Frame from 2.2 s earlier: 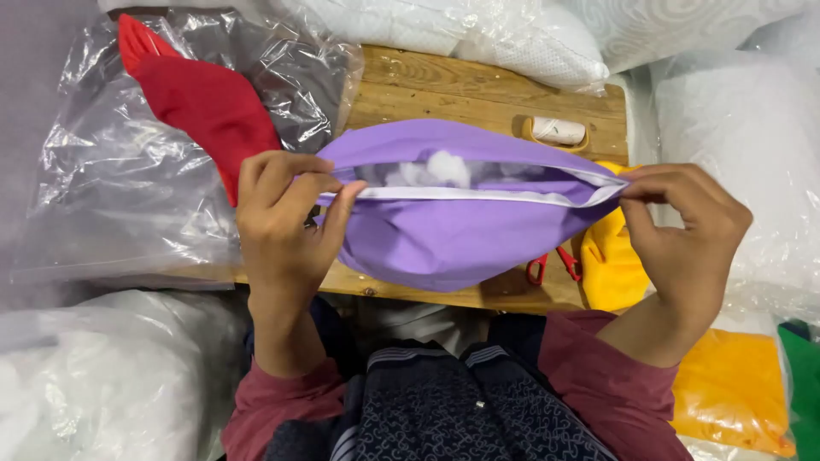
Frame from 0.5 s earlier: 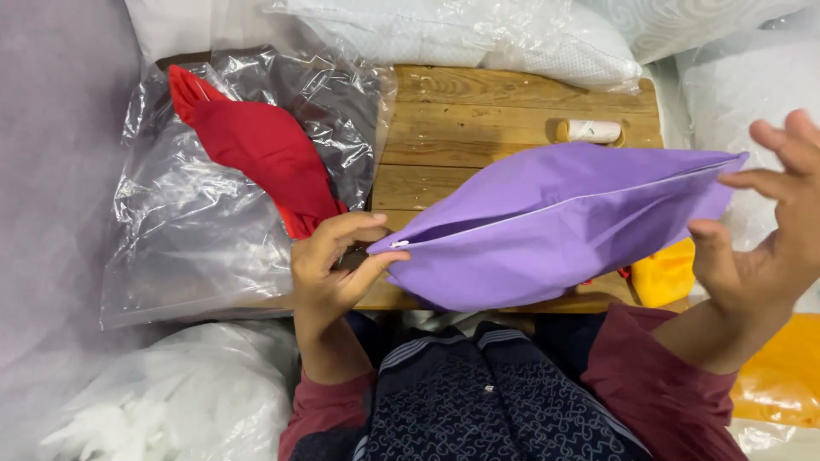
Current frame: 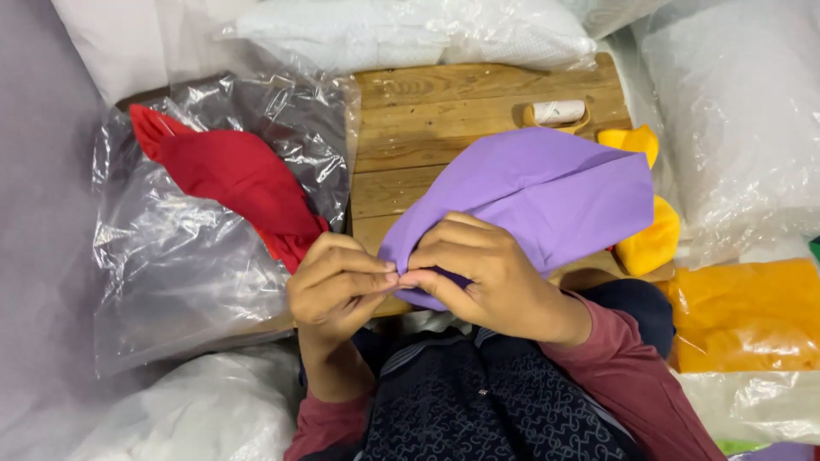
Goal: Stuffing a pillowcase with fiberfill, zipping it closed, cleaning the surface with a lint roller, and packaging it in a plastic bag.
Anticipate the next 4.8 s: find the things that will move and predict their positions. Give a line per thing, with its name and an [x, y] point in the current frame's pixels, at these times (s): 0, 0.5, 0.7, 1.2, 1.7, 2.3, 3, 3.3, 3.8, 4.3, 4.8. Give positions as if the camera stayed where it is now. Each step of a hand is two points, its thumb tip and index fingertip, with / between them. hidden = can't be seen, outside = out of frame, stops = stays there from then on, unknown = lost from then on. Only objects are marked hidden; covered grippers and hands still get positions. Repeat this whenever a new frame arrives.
purple zippered pillow: [525, 205] [550, 201] [547, 198] [542, 194] [489, 243] [442, 238] [455, 213] [464, 190] [443, 200] stops
left hand: [404, 270]/[399, 281] [421, 267]/[414, 287] [422, 273]/[412, 286] [427, 262]/[417, 278] [358, 306]/[328, 312] [332, 338]/[255, 226] [382, 234]/[338, 201] [441, 176]/[405, 119] [448, 201]/[439, 169] [436, 155]/[421, 129] [394, 162]/[363, 143]
right hand: [399, 272]/[396, 273] [421, 267]/[425, 256] [436, 273]/[433, 271] [450, 266]/[426, 261] [595, 205]/[571, 212] [548, 300]/[585, 198] [518, 204]/[538, 155] [516, 171]/[537, 121] [442, 202]/[447, 177] [441, 159]/[445, 132] [464, 146]/[477, 124]

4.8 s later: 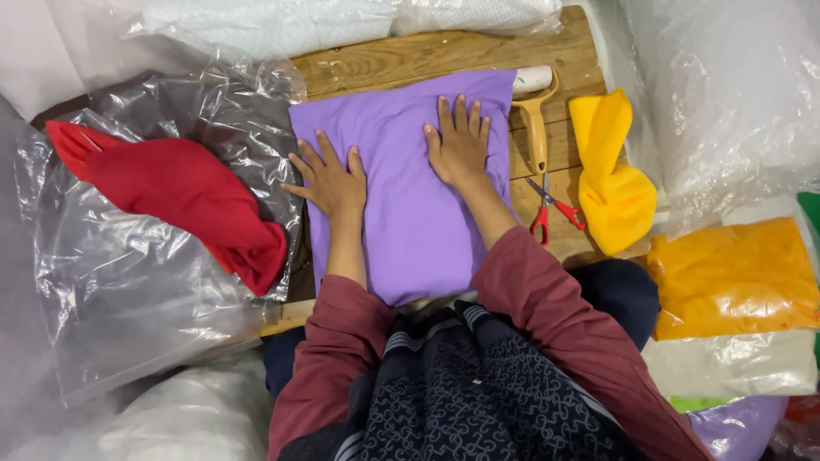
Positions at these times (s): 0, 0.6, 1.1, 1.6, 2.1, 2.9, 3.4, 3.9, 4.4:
purple zippered pillow: [407, 190] [418, 204] [381, 121] [411, 198] [404, 183] [409, 183] [410, 181] [401, 168] [404, 176]
left hand: [354, 151]/[318, 133] [356, 202]/[323, 179] [258, 170]/[227, 142] [298, 240]/[309, 225] [382, 127]/[369, 97] [366, 135]/[332, 112] [349, 137]/[306, 119] [383, 108]/[358, 85] [349, 134]/[308, 121]
right hand: [427, 127]/[441, 100] [477, 178]/[490, 146] [512, 94]/[531, 49] [547, 197]/[529, 179] [380, 125]/[376, 94] [424, 155]/[440, 113] [434, 203]/[435, 166] [384, 108]/[385, 84] [411, 113]/[429, 82]

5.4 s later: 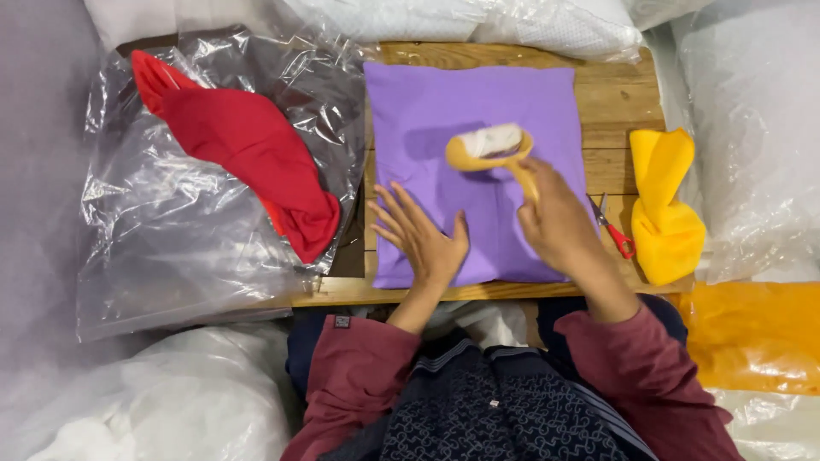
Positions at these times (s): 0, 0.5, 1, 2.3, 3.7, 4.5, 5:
yellow-handled lint roller: [495, 154] [438, 129] [412, 68] [375, 70] [512, 266] [455, 75] [485, 162]
left hand: [464, 217]/[395, 184] [462, 225]/[404, 181] [464, 221]/[400, 186] [461, 235]/[389, 210] [444, 221]/[427, 179] [480, 256]/[446, 184] [482, 253]/[437, 180]
right hand: [528, 202]/[521, 158] [443, 154]/[444, 139] [430, 84]/[425, 67] [389, 83]/[388, 66] [525, 317]/[520, 285] [463, 94]/[461, 81] [490, 194]/[490, 175]

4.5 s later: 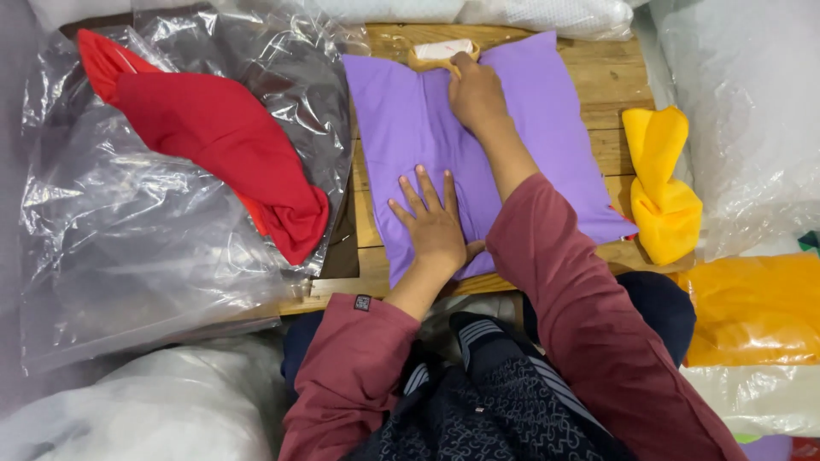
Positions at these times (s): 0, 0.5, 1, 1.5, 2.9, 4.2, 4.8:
yellow-handled lint roller: [446, 58] [488, 147] [526, 255] [471, 118] [533, 116] [531, 66] [553, 92]
left hand: [485, 246]/[446, 172] [490, 242]/[438, 166] [468, 203]/[419, 159] [461, 251]/[421, 166] [521, 230]/[509, 165] [518, 230]/[501, 170] [518, 229]/[502, 170]
right hand: [456, 77]/[453, 63] [497, 178]/[495, 158] [541, 296]/[538, 271] [478, 146]/[477, 128] [555, 140]/[550, 124] [556, 88]/[555, 68] [586, 112]/[580, 95]

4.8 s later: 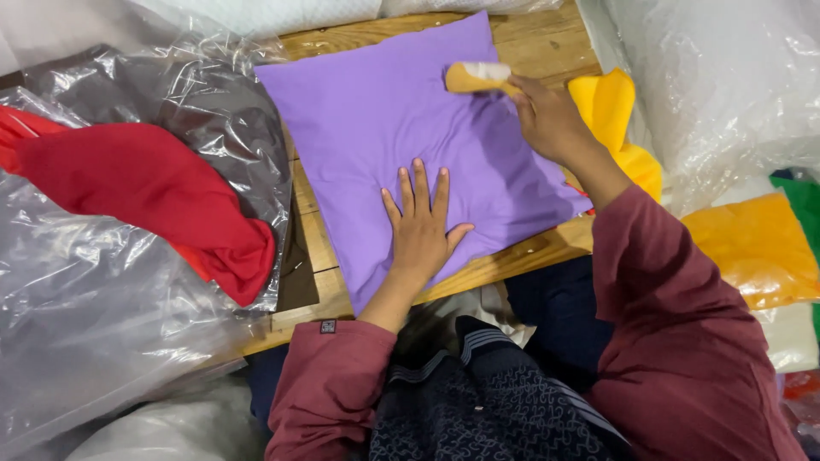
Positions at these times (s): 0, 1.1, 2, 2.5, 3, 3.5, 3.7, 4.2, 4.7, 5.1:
yellow-handled lint roller: [483, 81] [438, 69] [515, 237] [431, 114] [396, 61] [475, 209] [490, 239] [392, 91] [408, 110] [481, 237]
left hand: [473, 226]/[443, 171] [475, 246]/[428, 167] [465, 258]/[422, 178] [450, 263]/[402, 180] [459, 257]/[402, 173] [431, 257]/[374, 174] [427, 262]/[371, 178] [428, 267]/[374, 178] [436, 265]/[372, 177] [429, 266]/[381, 195]
right hand: [519, 96]/[512, 78] [459, 94]/[457, 68] [540, 272]/[533, 247] [451, 133]/[450, 119] [410, 88]/[407, 62] [497, 244]/[495, 218] [509, 277]/[506, 253] [406, 115]/[405, 96] [426, 136]/[423, 112] [504, 274]/[500, 247]

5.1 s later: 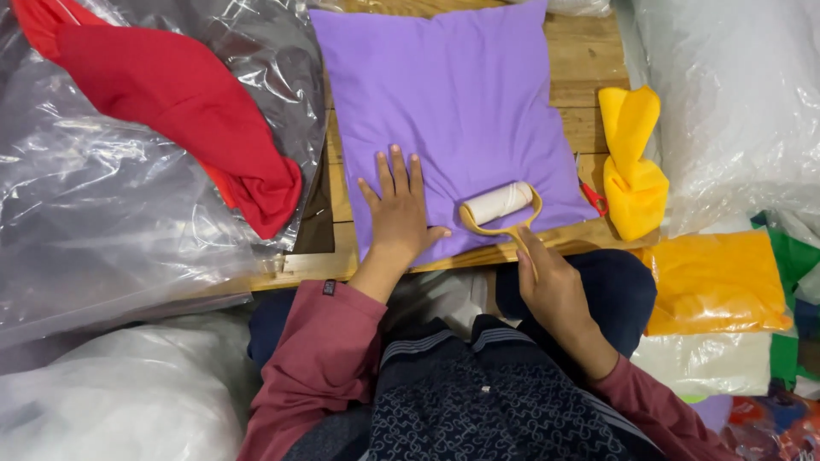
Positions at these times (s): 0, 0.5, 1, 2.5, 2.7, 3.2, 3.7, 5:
purple zippered pillow: [451, 134] [444, 125] [444, 131] [441, 127] [438, 129] [442, 127] [452, 137] [463, 116]
yellow-handled lint roller: [504, 215] [413, 59] [437, 111] [428, 179] [462, 239] [376, 83] [399, 97] [526, 144]
left hand: [446, 236]/[413, 159] [438, 235]/[405, 169] [440, 233]/[392, 161] [411, 252]/[367, 168] [411, 258]/[378, 169] [409, 257]/[364, 167] [415, 259]/[374, 168] [406, 200]/[393, 140]
right hand: [520, 253]/[520, 227] [424, 89]/[426, 67] [453, 143]/[453, 120] [445, 220]/[441, 193] [483, 282]/[477, 254] [387, 114]/[387, 90] [419, 134]/[417, 109] [551, 197]/[561, 181]

